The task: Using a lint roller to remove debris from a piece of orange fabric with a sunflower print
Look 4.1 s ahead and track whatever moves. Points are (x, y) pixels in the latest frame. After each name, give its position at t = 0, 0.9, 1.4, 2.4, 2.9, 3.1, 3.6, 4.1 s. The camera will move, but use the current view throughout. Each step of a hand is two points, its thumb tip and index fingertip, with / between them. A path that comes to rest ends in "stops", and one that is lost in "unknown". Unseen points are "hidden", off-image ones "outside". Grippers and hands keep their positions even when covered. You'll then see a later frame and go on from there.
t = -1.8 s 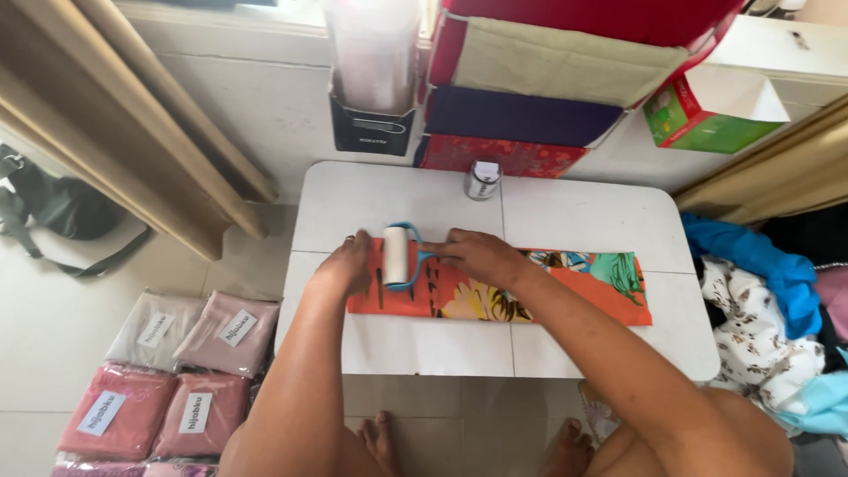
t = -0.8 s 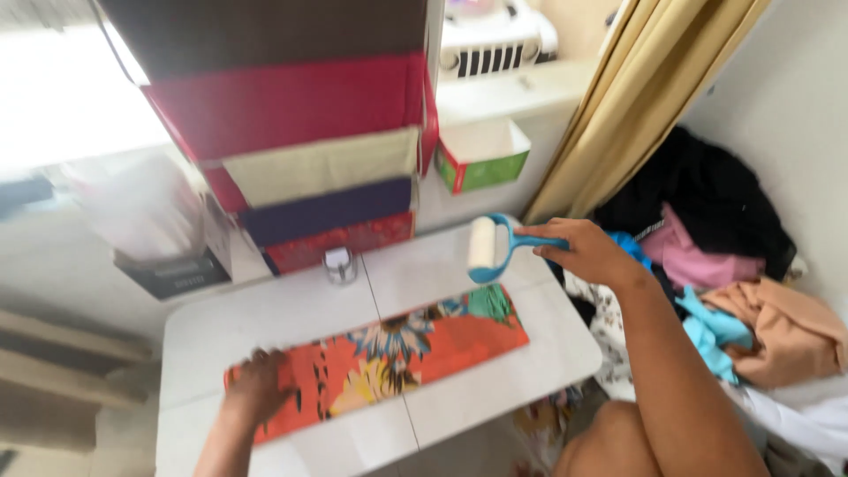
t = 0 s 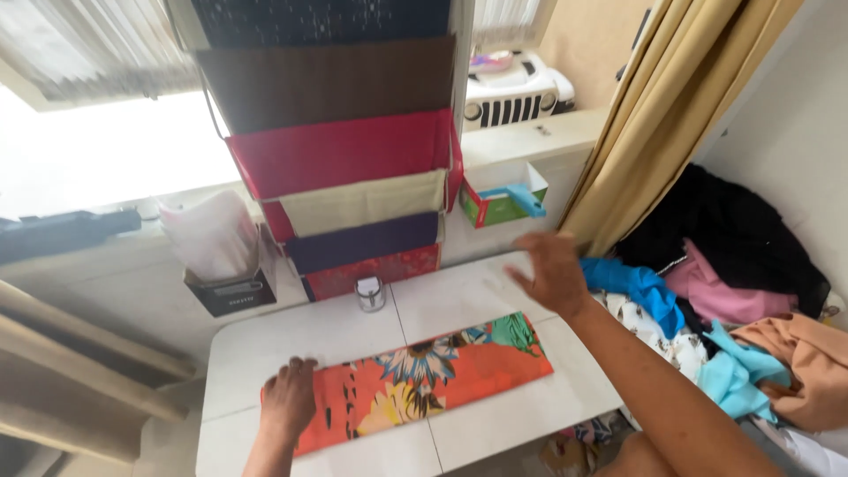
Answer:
left hand: (300, 391)/(311, 365) (301, 402)/(302, 384) (287, 396)/(289, 378) (295, 449)/(300, 425) (294, 461)/(295, 437) (293, 463)/(296, 438) (285, 448)/(284, 443) (300, 454)/(288, 462)
right hand: (508, 266)/(516, 242) (516, 340)/(508, 330) (529, 318)/(520, 304) (536, 363)/(529, 359) (553, 363)/(546, 357) (554, 361)/(545, 355) (552, 363)/(547, 359) (541, 378)/(548, 380)

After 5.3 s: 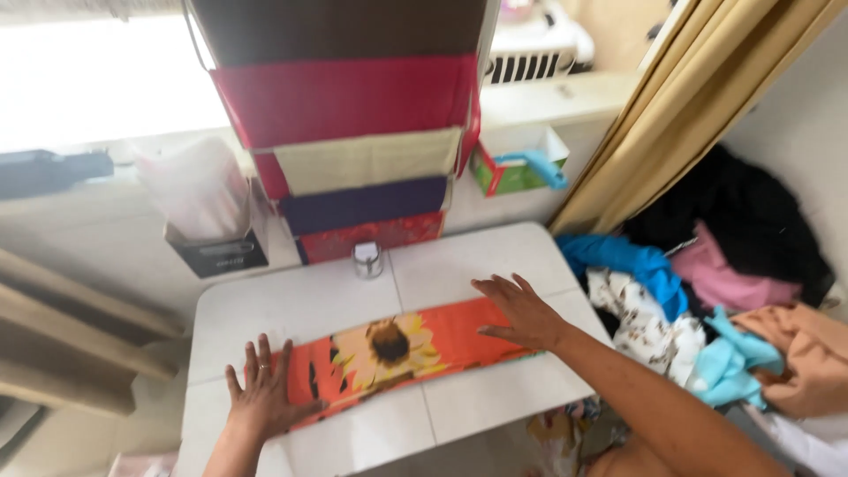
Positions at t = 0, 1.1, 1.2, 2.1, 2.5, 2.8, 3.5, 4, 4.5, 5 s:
blue-handled lint roller: (533, 163) (419, 342) (416, 343) (530, 315) (518, 319) (440, 327) (512, 342) (534, 334) (415, 354) (340, 373)
left hand: (323, 408)/(283, 345) (341, 390)/(355, 355) (341, 392)/(353, 357) (335, 405)/(350, 358) (335, 403)/(351, 358) (335, 404)/(350, 359) (333, 401)/(348, 358) (333, 403)/(337, 359) (286, 424)/(280, 399) (256, 387)/(254, 371)
right hand: (481, 331)/(477, 284) (438, 334)/(431, 323) (431, 335)/(427, 325) (555, 316)/(541, 300) (544, 320)/(532, 305) (466, 329)/(453, 312) (536, 343)/(521, 329) (559, 335)/(544, 320) (430, 349)/(419, 337) (347, 373)/(333, 361)

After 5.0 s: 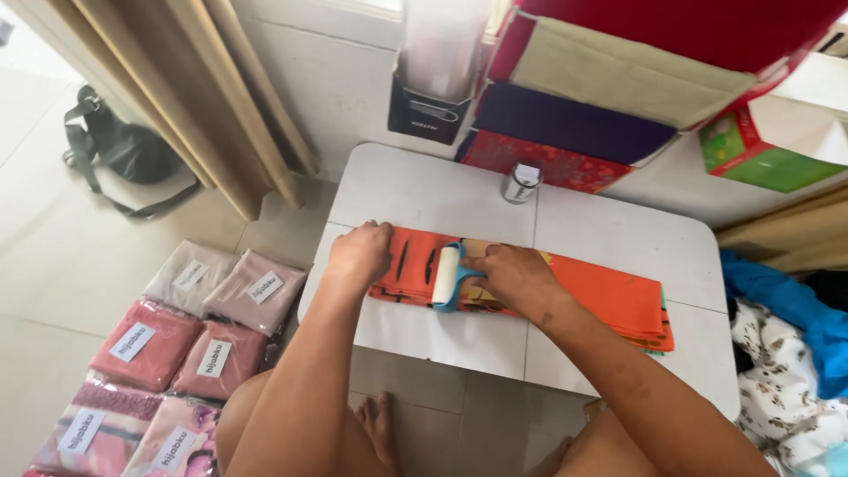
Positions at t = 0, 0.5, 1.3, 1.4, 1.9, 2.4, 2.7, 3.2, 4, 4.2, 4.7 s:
blue-handled lint roller: (453, 276) (398, 268) (398, 245) (400, 246) (539, 273) (646, 295) (667, 313) (568, 297) (708, 340) (676, 335) (661, 320)
left hand: (382, 254)/(383, 239) (377, 244)/(384, 232) (368, 242)/(375, 221) (369, 249)/(378, 224) (380, 284)/(392, 259) (428, 293)/(438, 272) (433, 306)/(443, 289) (423, 293)/(432, 285) (402, 294)/(407, 278) stops
right hand: (476, 281)/(464, 264) (427, 280)/(413, 261) (425, 255)/(410, 236) (429, 255)/(413, 236) (579, 285)/(562, 265) (686, 307)/(666, 286) (703, 324)/(687, 302) (600, 309)/(587, 286) (746, 352)/(731, 329) (708, 341)/(706, 326) (696, 328)/(693, 327)

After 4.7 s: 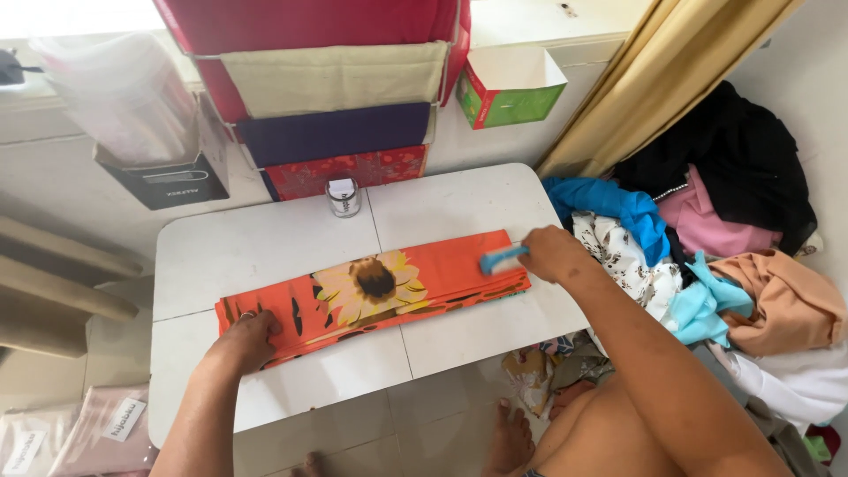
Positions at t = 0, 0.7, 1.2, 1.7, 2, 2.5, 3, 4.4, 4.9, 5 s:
blue-handled lint roller: (501, 260) (331, 332) (246, 302) (248, 323) (241, 373) (376, 313) (521, 270) (519, 83) stops
left hand: (266, 349)/(273, 332) (219, 324)/(221, 305) (201, 320)/(206, 297) (211, 315)/(217, 298) (211, 319)/(228, 303) (248, 344)/(257, 315) (244, 344)/(253, 323) (292, 327)/(292, 297) (293, 329)/(293, 300) (300, 331)/(296, 299)
right hand: (526, 255)/(527, 254) (368, 343)/(351, 318) (247, 350)/(254, 311) (246, 379)/(257, 341) (287, 390)/(260, 366) (418, 312)/(394, 303) (566, 266)/(540, 256) (492, 231)/(521, 236) (482, 248)/(494, 246) (487, 245)/(497, 240)

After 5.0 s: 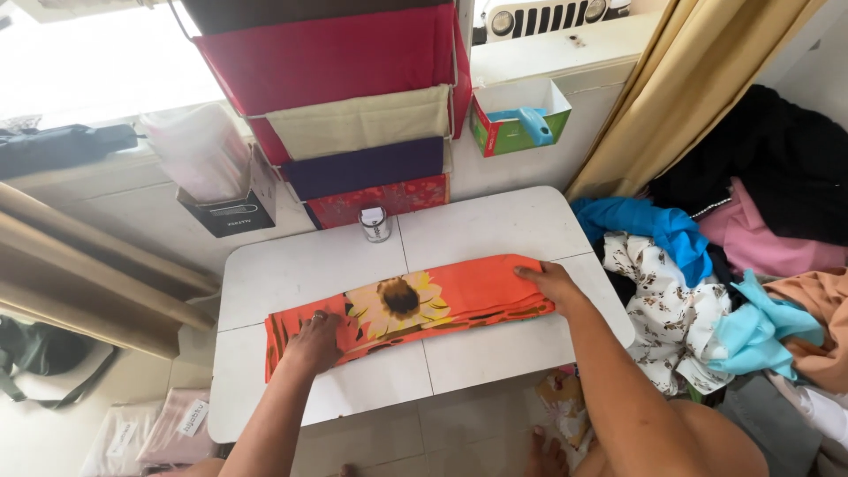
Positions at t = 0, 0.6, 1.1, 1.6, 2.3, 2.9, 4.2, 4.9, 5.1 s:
blue-handled lint roller: (525, 122) (525, 122) (525, 122) (525, 122) (525, 122) (525, 122) (456, 292) (453, 299) (457, 300)
orange sunflower-print fabric: (407, 305) (424, 310) (439, 317) (401, 336) (396, 315) stops
left hand: (338, 351)/(336, 322) (448, 282)/(421, 265) (487, 289)/(457, 264) (368, 326)/(364, 322) (383, 341)/(371, 309) (402, 331)/(371, 294) (366, 359)/(356, 309) stops
right hand: (511, 273)/(525, 269) (545, 278)/(555, 257) (520, 244)/(524, 208) (406, 304)/(413, 269) (406, 337)/(416, 296) (420, 313)/(416, 271) (475, 300)/(475, 282) (472, 304)/(474, 293) (478, 302)/(477, 290)

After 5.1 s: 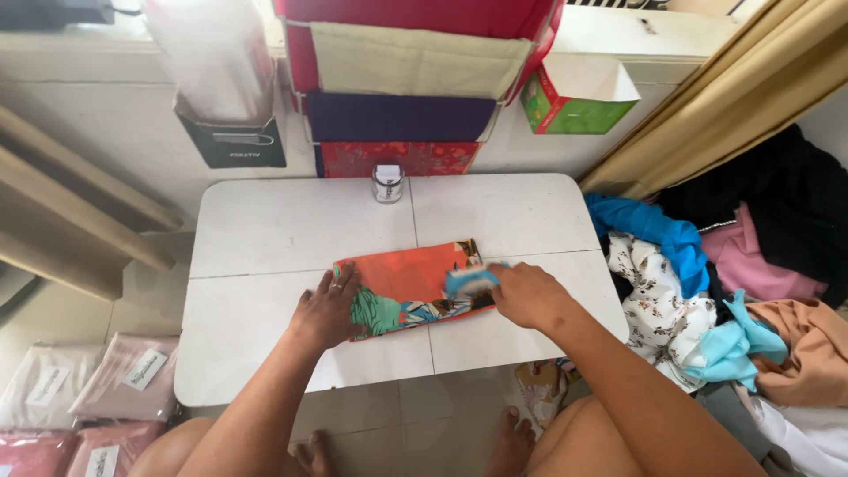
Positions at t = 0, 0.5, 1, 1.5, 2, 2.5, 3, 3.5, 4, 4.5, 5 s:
blue-handled lint roller: (472, 281) (467, 260) (472, 268) (417, 308) (399, 313) (471, 296) (484, 291) (426, 269) (357, 282) (421, 277) (469, 284)
left hand: (361, 330)/(354, 275) (360, 330)/(352, 274) (361, 329)/(355, 274) (345, 310)/(352, 281) (350, 305)/(358, 283) (355, 322)/(360, 290) (353, 324)/(357, 287) (341, 329)/(345, 290) (310, 297)/(313, 277) (347, 299)/(350, 285) (340, 308)/(352, 295)
right hand: (499, 286)/(495, 272) (491, 273)/(484, 256) (496, 282)/(489, 266) (453, 304)/(428, 295) (441, 309)/(415, 308) (511, 293)/(482, 287) (527, 286)/(497, 280) (467, 256)/(437, 257) (401, 270)/(371, 271) (464, 273)/(438, 268) (503, 288)/(490, 273)

